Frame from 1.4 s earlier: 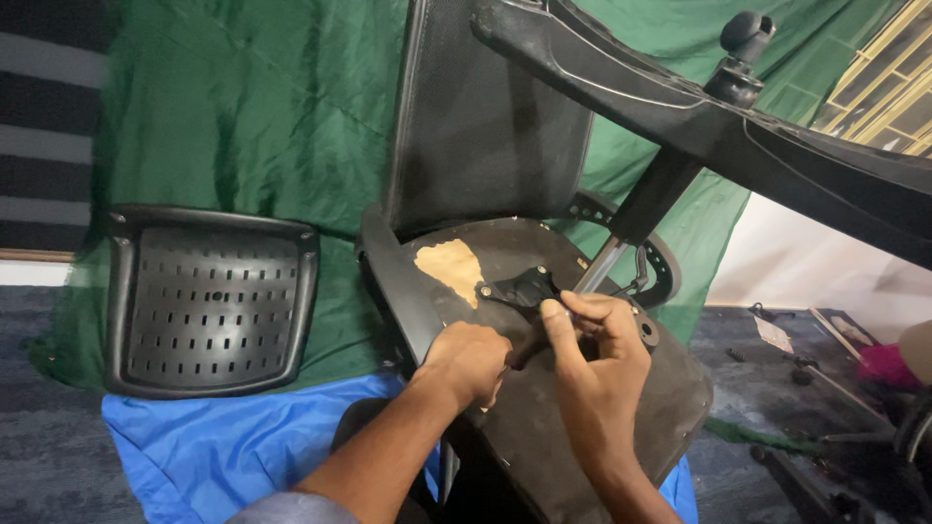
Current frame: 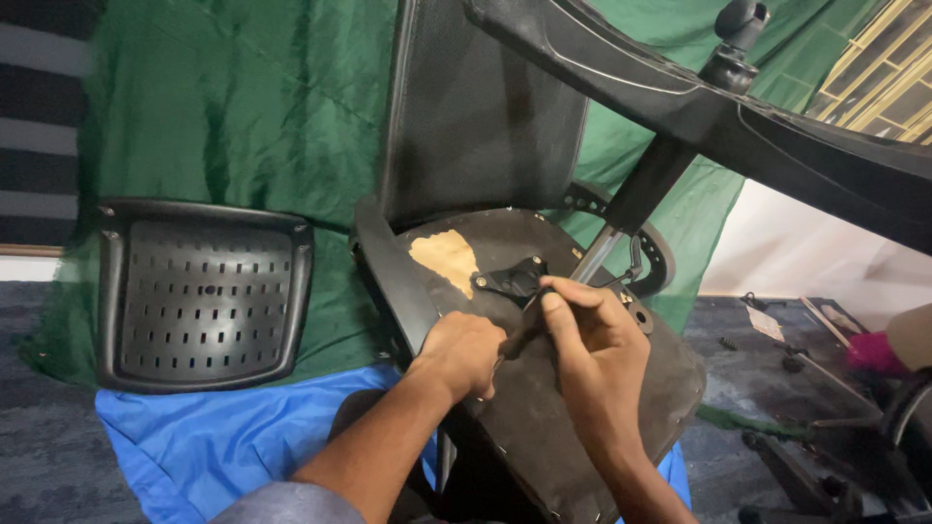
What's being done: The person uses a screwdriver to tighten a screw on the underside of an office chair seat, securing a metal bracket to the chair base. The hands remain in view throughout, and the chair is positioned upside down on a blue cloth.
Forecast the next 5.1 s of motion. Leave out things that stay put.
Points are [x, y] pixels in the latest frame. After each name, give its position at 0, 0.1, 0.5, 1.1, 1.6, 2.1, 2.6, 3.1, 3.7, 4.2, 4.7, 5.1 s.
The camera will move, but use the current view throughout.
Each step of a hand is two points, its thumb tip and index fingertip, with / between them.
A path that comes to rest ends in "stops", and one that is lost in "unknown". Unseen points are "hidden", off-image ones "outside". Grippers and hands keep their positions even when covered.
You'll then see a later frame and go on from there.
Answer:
left hand: [485, 392]/[487, 365] [480, 391]/[484, 376] [481, 393]/[480, 375] [479, 385]/[482, 375] [481, 383]/[484, 380] [484, 385]/[489, 374] [481, 380]/[480, 384] [493, 366]/[489, 357] [483, 367]/[477, 365] [489, 368]/[478, 368] [479, 381]/[479, 380] [462, 392]/[478, 383]

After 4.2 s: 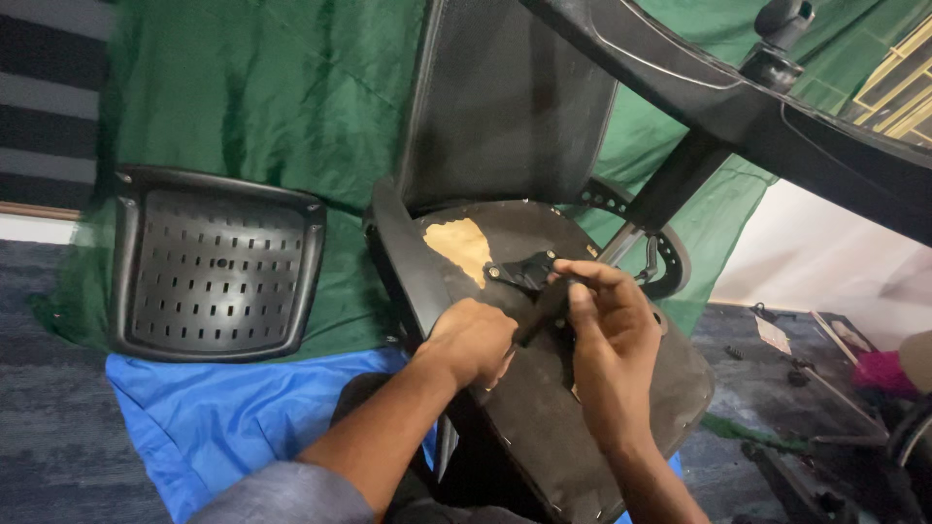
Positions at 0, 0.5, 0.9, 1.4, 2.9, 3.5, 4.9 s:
left hand: [500, 358]/[489, 358] [489, 371]/[489, 369] [472, 380]/[488, 373] [474, 378]/[487, 373] [479, 376]/[483, 361] [479, 381]/[480, 366] [483, 384]/[482, 361]

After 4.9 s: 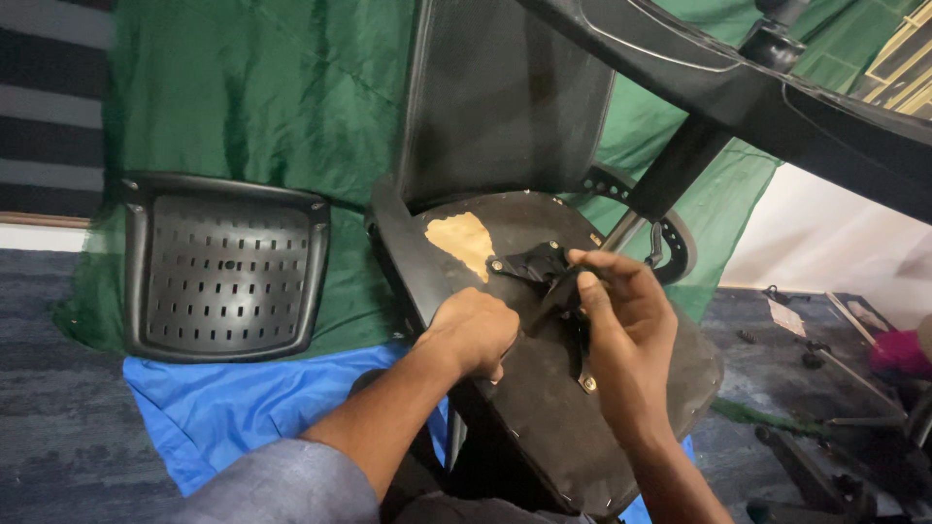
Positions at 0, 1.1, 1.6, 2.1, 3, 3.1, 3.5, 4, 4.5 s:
right hand: [588, 281]/[590, 262] [580, 279]/[581, 269] [576, 280]/[583, 271] [567, 284]/[581, 276] [572, 280]/[586, 279] [574, 277]/[585, 277] stops

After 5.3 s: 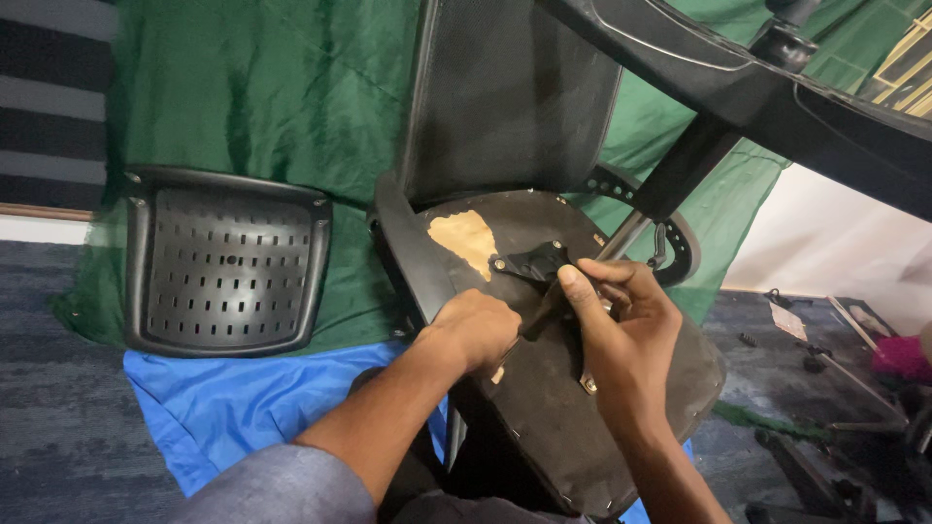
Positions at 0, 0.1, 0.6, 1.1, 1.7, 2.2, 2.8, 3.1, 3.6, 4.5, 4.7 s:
black-handled screwdriver: [540, 316] [539, 313] [544, 313] [546, 312] [540, 315] [545, 317] [546, 318] [547, 314] [546, 315] [561, 309] [564, 310]
left hand: [491, 372]/[488, 354] [491, 371]/[489, 355] [495, 376]/[494, 352] [489, 372]/[495, 361] [495, 363]/[496, 359] [495, 378]/[494, 360] [492, 376]/[494, 358] [495, 377]/[493, 356] [495, 376]/[499, 361] [485, 384]/[499, 359] [491, 367]/[513, 361]
right hand: [571, 276]/[580, 264] [579, 274]/[580, 255] [582, 275]/[592, 252] [590, 279]/[600, 255] [585, 278]/[580, 261] [579, 281]/[582, 266] [583, 275]/[588, 266] [586, 277]/[584, 266] [587, 274]/[593, 266] [599, 269]/[609, 249] [605, 270]/[611, 250]

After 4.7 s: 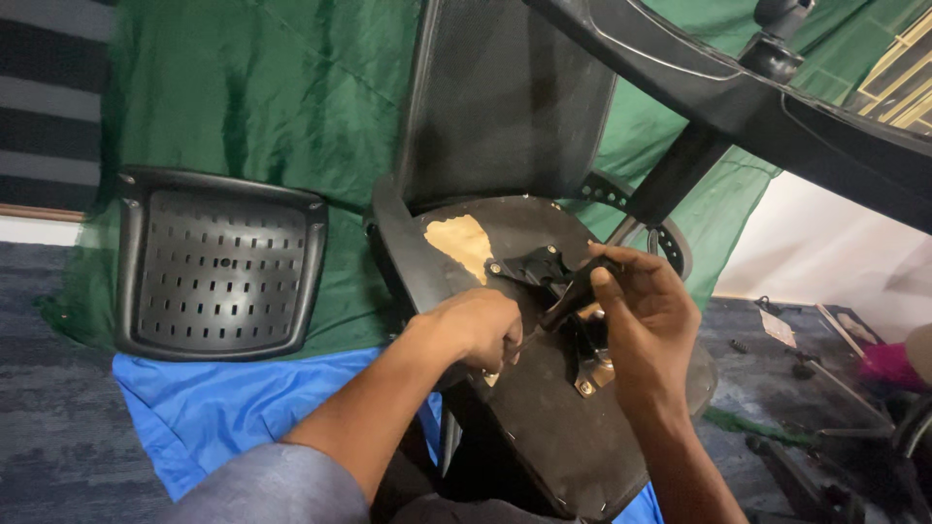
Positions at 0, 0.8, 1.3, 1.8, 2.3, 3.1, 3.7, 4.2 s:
black-handled screwdriver: [559, 310] [548, 316] [544, 325] [540, 322] [541, 321] [538, 327] [546, 321] [539, 330]
left hand: [486, 367]/[508, 361] [488, 375]/[501, 367] [488, 370]/[491, 369] [489, 366]/[492, 359] [488, 369]/[492, 372] [494, 372]/[499, 373] [497, 365]/[494, 358] [502, 385]/[500, 360]
right hand: [599, 271]/[606, 251] [569, 279]/[585, 262] [577, 284]/[585, 276] [584, 286]/[579, 272] [570, 287]/[575, 273] [554, 294]/[572, 290] [580, 289]/[586, 273] [559, 296]/[573, 288]

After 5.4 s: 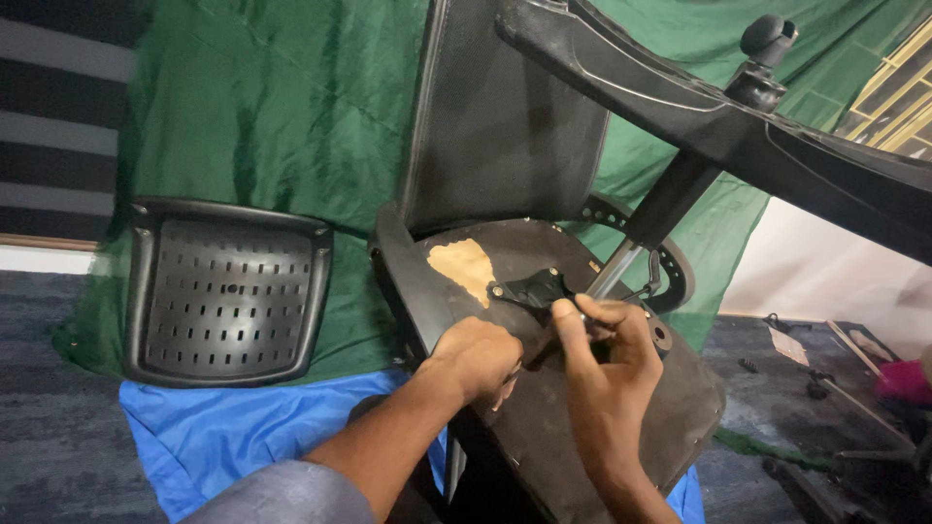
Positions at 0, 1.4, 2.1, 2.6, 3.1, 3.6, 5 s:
left hand: [489, 392]/[494, 392] [487, 390]/[497, 382] [501, 376]/[496, 377] [493, 397]/[495, 390] [489, 394]/[493, 390] [502, 375]/[490, 372] [483, 405]/[489, 391]
right hand: [565, 310]/[579, 305] [551, 307]/[570, 305] [570, 312]/[569, 298] [564, 309]/[579, 307] [561, 303]/[571, 300] [568, 311]/[571, 296] [554, 304]/[566, 290]

